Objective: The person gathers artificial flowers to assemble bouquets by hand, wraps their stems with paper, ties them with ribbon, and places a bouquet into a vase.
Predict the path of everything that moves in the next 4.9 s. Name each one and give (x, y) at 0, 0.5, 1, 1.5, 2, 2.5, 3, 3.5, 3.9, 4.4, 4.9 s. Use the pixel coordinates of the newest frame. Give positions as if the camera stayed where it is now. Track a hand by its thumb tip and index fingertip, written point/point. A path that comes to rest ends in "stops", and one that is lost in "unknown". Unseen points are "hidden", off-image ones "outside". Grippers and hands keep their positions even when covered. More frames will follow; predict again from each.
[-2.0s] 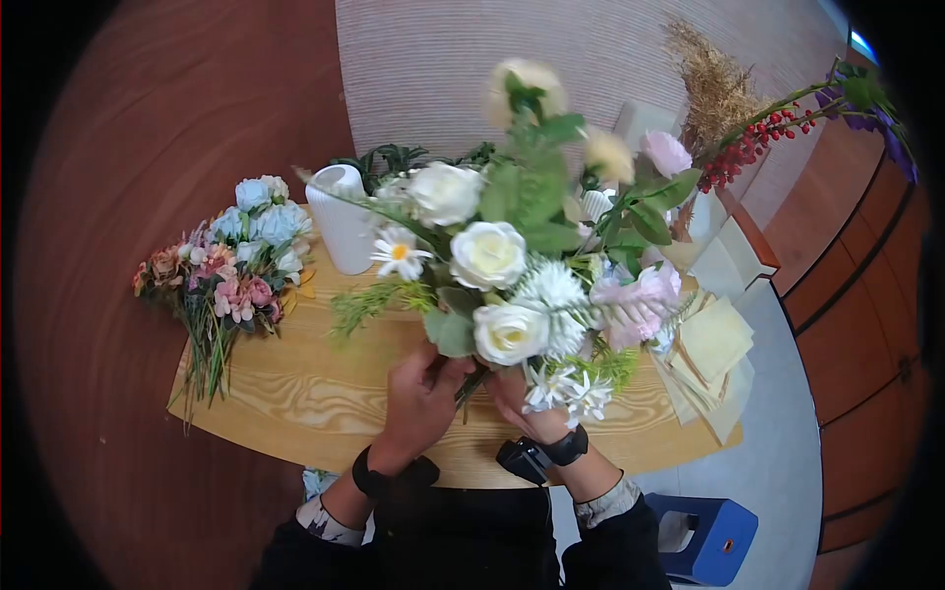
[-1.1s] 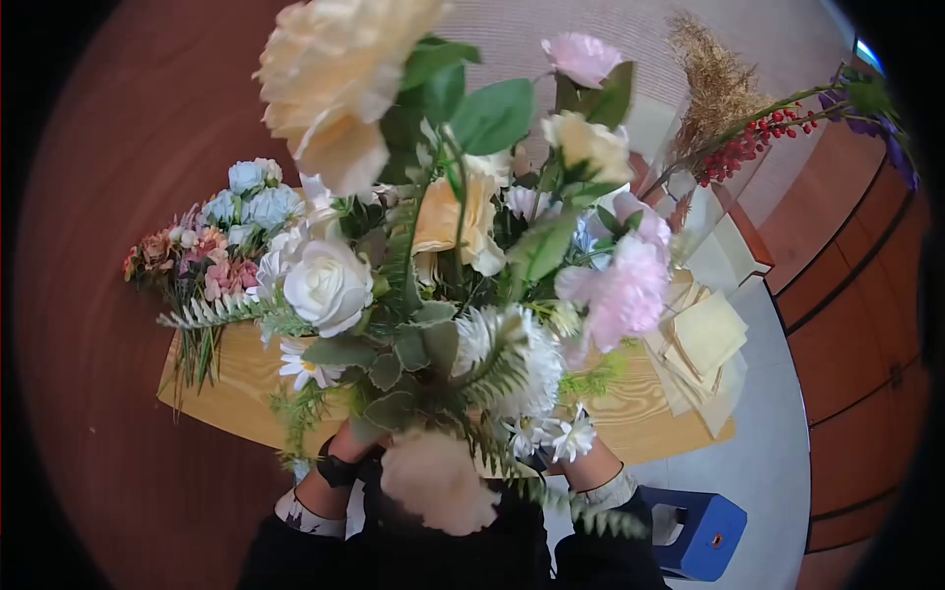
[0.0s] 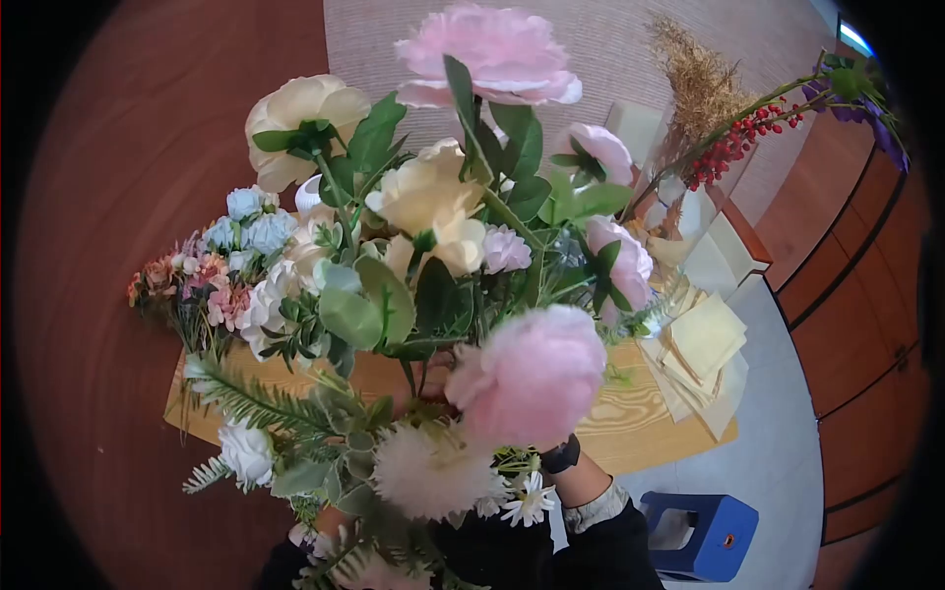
white and peach flower bunch with ferns: (362, 420) (402, 473) (365, 471) (352, 456) (288, 448) (291, 385) (323, 368) (340, 389) (350, 371) (379, 369) (387, 400)
pink peony bunch: (517, 251) (487, 239) (428, 268) (450, 251) (345, 241) (413, 238) (452, 254) (462, 258) (469, 247) (503, 286) (518, 329)
blue and cream flower bunch: (620, 302) (624, 329) (616, 316) (611, 311) (602, 306) (636, 333) (627, 329) (614, 327) (615, 328) (598, 391) (575, 424)
left hand: (402, 429)/(404, 422) (397, 482)/(399, 481) (363, 467)/(368, 470) (352, 436)/(360, 438) (331, 390)/(344, 390) (445, 408)/(457, 397) (425, 426)/(440, 414) (353, 512)/(364, 498) (386, 494)/(393, 481) (429, 438)/(430, 427) (395, 500)/(396, 488)
right hand: (491, 392)/(463, 369) (477, 419)/(454, 390) (439, 412)/(428, 374) (428, 416)/(430, 366) (472, 348)/(470, 337) (487, 355)/(497, 342) (466, 370)/(463, 355) (442, 365)/(424, 390) (448, 397)/(454, 390) (464, 457)/(467, 444) (494, 501)/(497, 486)

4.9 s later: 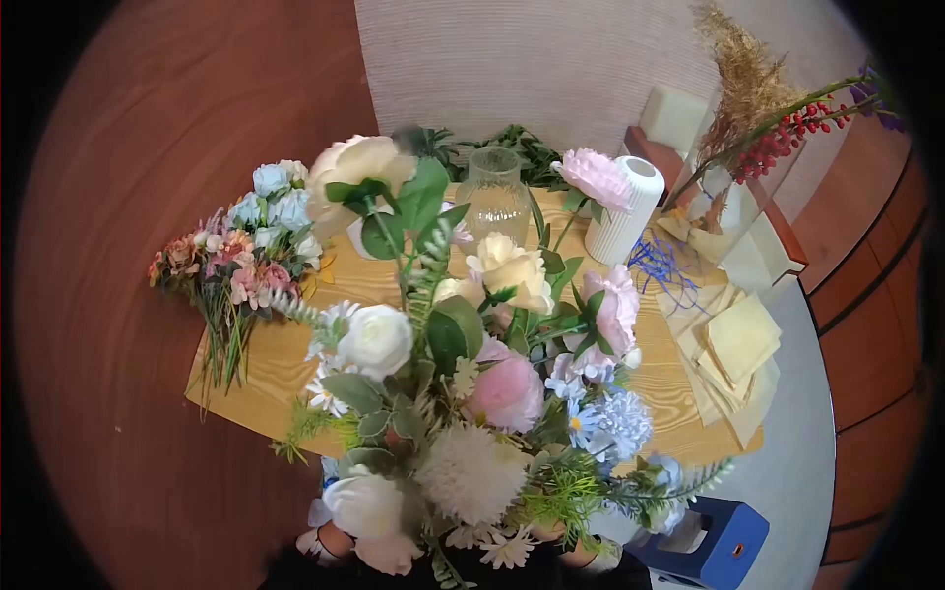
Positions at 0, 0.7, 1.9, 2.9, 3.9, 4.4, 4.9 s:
white and peach flower bunch with ferns: (413, 391) (370, 308) (387, 311) stops
pink peony bunch: (554, 317) (559, 297) (603, 265) (313, 251) (670, 296) (661, 307) (638, 277)
blue and cream flower bunch: (605, 420) (620, 356) (665, 372) (647, 350) (693, 357) (672, 394) (690, 399)
left hand: (415, 489)/(417, 477) (402, 390)/(413, 390) (493, 409)/(489, 366) (414, 380)/(413, 376) (522, 422)/(531, 392) (506, 424)/(520, 393) (508, 432)/(516, 400)
right hand: (516, 495)/(520, 479) (504, 408)/(503, 406) (511, 389)/(497, 368) (591, 378)/(577, 387) (524, 398)/(514, 373) (526, 366)/(513, 405) (550, 347)/(538, 400)

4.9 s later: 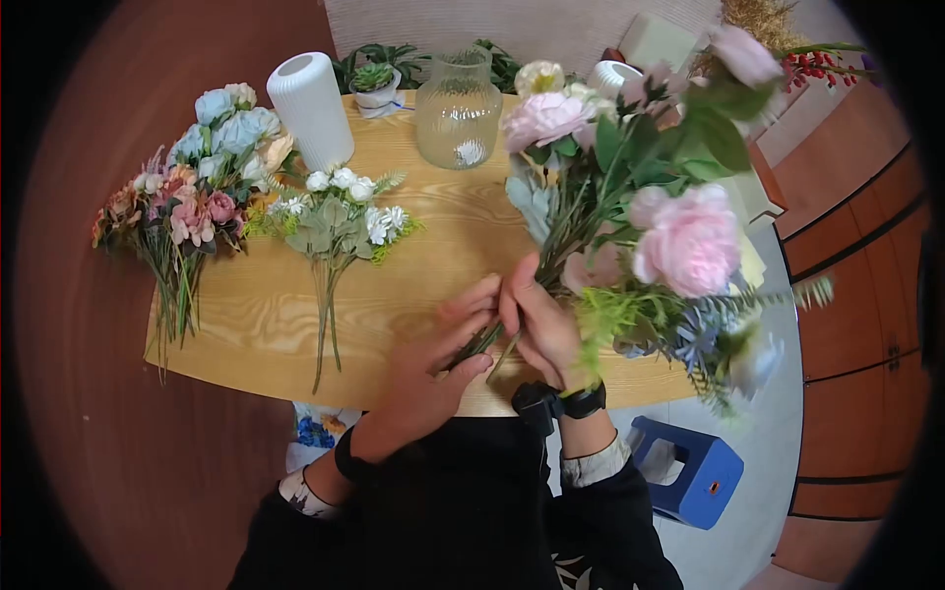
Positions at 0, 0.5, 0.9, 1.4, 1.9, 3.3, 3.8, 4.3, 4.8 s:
white and peach flower bunch with ferns: (334, 224) (334, 224) (334, 224) (334, 224) (320, 212) (504, 270) (508, 241) (472, 247) (476, 204)
pink peony bunch: (635, 177) (657, 144) (611, 182) (578, 206) (558, 215) (674, 151) (691, 199) (680, 350) (689, 276)
blue and cream flower bunch: (694, 324) (739, 295) (675, 314) (653, 331) (631, 351) (684, 288) (679, 295) (617, 416) (652, 379)
left hand: (482, 358)/(489, 319) (505, 362)/(501, 329) (495, 353)/(504, 327) (493, 356)/(499, 294) (346, 310)/(321, 290) (465, 344)/(481, 320) (460, 330)/(467, 329) (436, 367)/(449, 328) (464, 314)/(465, 275)
right hand: (529, 255)/(516, 319) (574, 235)/(549, 316) (488, 290)/(495, 303) (486, 286)/(498, 246) (580, 393)/(596, 394) (565, 260)/(514, 270) (570, 257)/(522, 254) (566, 262)/(521, 249) (552, 256)/(511, 234)

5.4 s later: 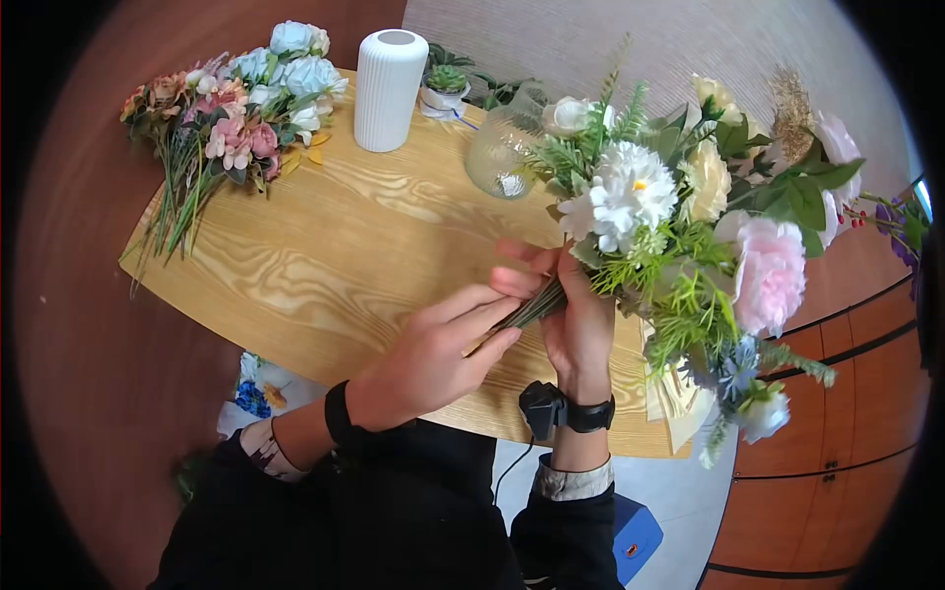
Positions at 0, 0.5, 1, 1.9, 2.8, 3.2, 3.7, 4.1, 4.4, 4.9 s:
white and peach flower bunch with ferns: (620, 199) (602, 178) (379, 84) (631, 215) (619, 218) (532, 218) (534, 297) (465, 293) (503, 242) (507, 287)
pink peony bunch: (768, 221) (763, 198) (724, 222) (743, 227) (720, 207) (689, 177) (720, 239) (586, 226) (668, 212) (661, 231)
blue and cream flower bunch: (731, 361) (733, 363) (710, 387) (704, 378) (723, 320) (692, 352) (696, 337) (608, 360) (662, 372) (658, 344)
left hand: (516, 336)/(522, 301) (486, 324)/(491, 303) (463, 285)/(468, 256) (486, 317)/(497, 291) (491, 332)/(496, 321) (489, 344)/(491, 315) (453, 349)/(462, 329) (469, 360)/(485, 318) (491, 351)/(506, 309) (451, 343)/(462, 319)
right hand: (566, 250)/(538, 275) (558, 264)/(502, 250) (567, 262)/(511, 250) (555, 258)/(501, 254) (562, 267)/(536, 285) (478, 319)/(479, 295) (512, 328)/(511, 308) (550, 396)/(545, 381) (562, 356)/(554, 345) (553, 280)/(544, 274)

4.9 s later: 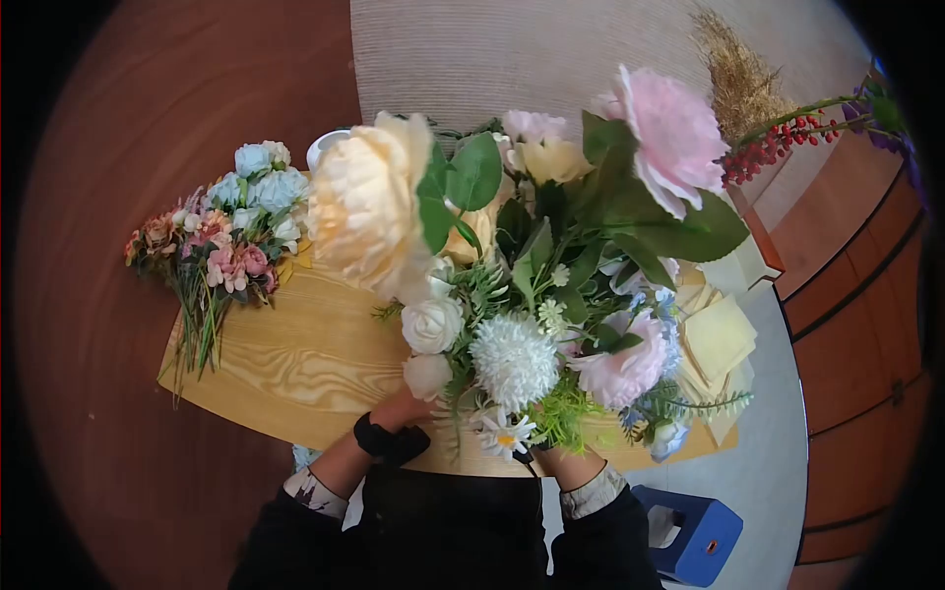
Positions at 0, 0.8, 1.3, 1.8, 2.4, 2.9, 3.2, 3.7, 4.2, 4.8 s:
white and peach flower bunch with ferns: (487, 339) (649, 227) (659, 234) (559, 288) (459, 287) (490, 294) (474, 283) (378, 194) (425, 165) (586, 228)
pink peony bunch: (628, 236) (716, 182) (657, 133) (592, 162) (597, 260) (612, 237) (634, 265) (558, 205) (584, 209) (706, 203)
blue and cream flower bunch: (657, 347) hidden hidden (676, 332) (660, 356) (659, 363) (661, 397) (634, 392) (684, 356) (706, 382)
left hand: (458, 399)/(464, 375) (480, 394)/(506, 373) (493, 410)/(506, 380) (485, 375)/(477, 370) (467, 396)/(468, 355) (459, 399)/(462, 374) (519, 397)/(537, 379) (518, 350)/(566, 311) (487, 322)/(521, 289) (443, 356)/(473, 346)
right hand: (538, 317)/(529, 314) (544, 280)/(555, 318) (545, 295)/(570, 338) (504, 345)/(496, 325) (565, 381)/(562, 384) (558, 364)/(555, 370) (548, 303)/(544, 312) (568, 420)/(563, 427) (536, 393)/(534, 404) (510, 323)/(508, 347)

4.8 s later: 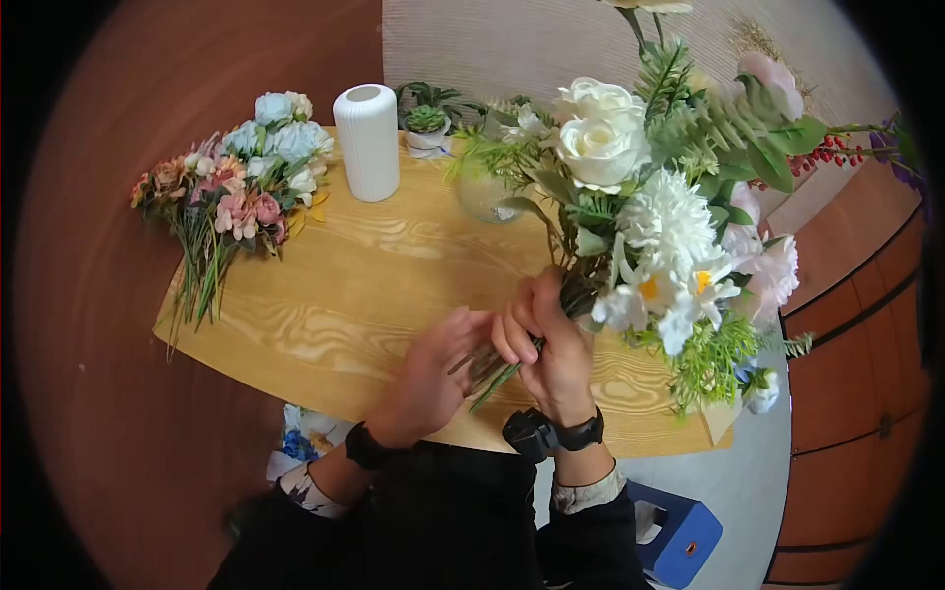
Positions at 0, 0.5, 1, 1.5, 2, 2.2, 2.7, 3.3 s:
white and peach flower bunch with ferns: (635, 199) (593, 197) (653, 252) (654, 189) (625, 161) (635, 165) (662, 181) (647, 185)
pink peony bunch: (753, 192) (725, 222) (809, 284) (761, 217) (717, 194) (732, 196) (763, 239) (756, 220)
blue and cream flower bunch: (738, 369) (676, 414) (709, 466) (751, 362) (728, 324) (738, 331) (736, 364) (738, 355)
left hand: (464, 319)/(494, 313) (443, 316)/(467, 325) (461, 334)/(488, 341) (505, 374)/(486, 318) (491, 421)/(497, 344) (500, 411)/(495, 347) (493, 366)/(497, 353) (482, 364)/(478, 360)
right hand: (548, 286)/(541, 313) (479, 305)/(499, 321) (507, 299)/(526, 327) (561, 267)/(546, 299) (567, 263)/(551, 301) (571, 264)/(554, 302) (578, 257)/(552, 299) (571, 258)/(546, 291)

